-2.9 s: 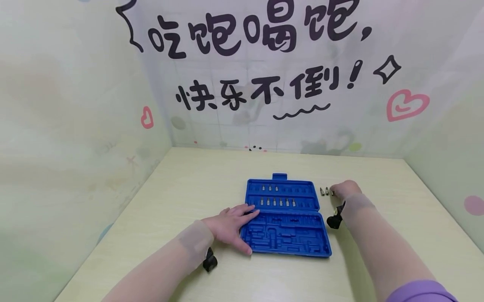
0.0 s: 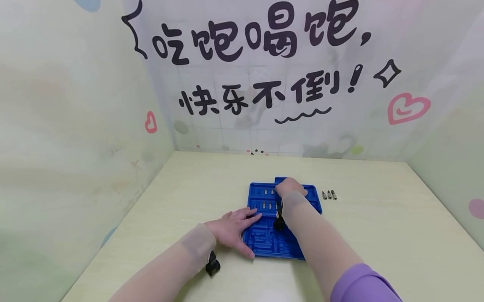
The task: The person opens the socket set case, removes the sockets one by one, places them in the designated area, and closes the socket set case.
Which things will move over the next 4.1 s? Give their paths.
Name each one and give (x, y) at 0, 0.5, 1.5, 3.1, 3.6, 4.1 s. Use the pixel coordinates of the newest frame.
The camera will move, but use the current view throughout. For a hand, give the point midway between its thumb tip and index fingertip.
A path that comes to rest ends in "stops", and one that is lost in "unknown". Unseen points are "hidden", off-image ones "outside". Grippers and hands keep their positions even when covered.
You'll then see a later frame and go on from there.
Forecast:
small silver bit socket: (278, 191) (284, 189) (299, 185) (337, 195) stops
right hand: (274, 188) (274, 186) (295, 182) (334, 196) (334, 195) (323, 183)

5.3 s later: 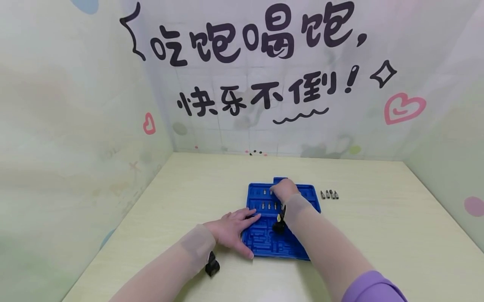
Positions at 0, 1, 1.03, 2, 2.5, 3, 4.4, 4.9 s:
small silver bit socket: (271, 192) (270, 192) (270, 192) (271, 191) (280, 186) (312, 182) hidden (340, 196)
right hand: (267, 189) (268, 187) (268, 186) (265, 189) (274, 184) (308, 180) unknown

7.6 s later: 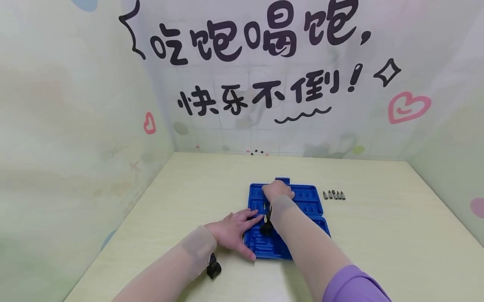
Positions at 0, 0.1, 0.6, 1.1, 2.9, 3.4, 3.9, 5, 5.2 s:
small silver bit socket: (265, 193) (265, 193) (267, 189) (271, 187) (342, 189) (349, 196) stops
right hand: (262, 186) (262, 187) (264, 183) (266, 183) (338, 186) (344, 194) (343, 195) (340, 192) (332, 189)

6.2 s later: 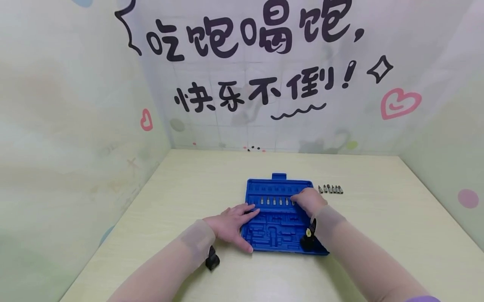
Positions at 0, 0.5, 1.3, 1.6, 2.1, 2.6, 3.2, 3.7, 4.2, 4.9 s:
small silver bit socket: (293, 202) (292, 200) (292, 199) (293, 195) (307, 190) (344, 184) (344, 190) stops
right hand: (287, 201) (286, 195) (286, 197) (286, 195) (301, 188) (338, 182) (340, 191) (339, 191) (340, 190) (292, 191)

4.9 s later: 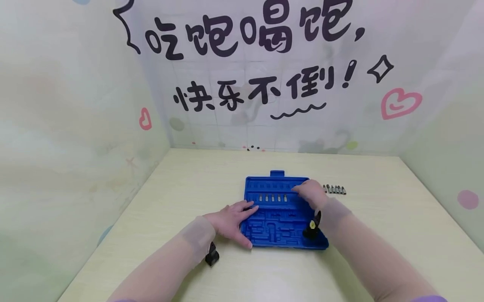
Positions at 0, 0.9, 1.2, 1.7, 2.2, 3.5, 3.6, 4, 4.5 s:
small silver bit socket: (285, 198) (284, 199) (284, 199) (285, 199) (285, 200) (305, 187) (313, 185) (346, 186) (348, 191)
right hand: (291, 191) (278, 197) (278, 198) (279, 196) (279, 196) (299, 185) (306, 183) (340, 184) (345, 188)

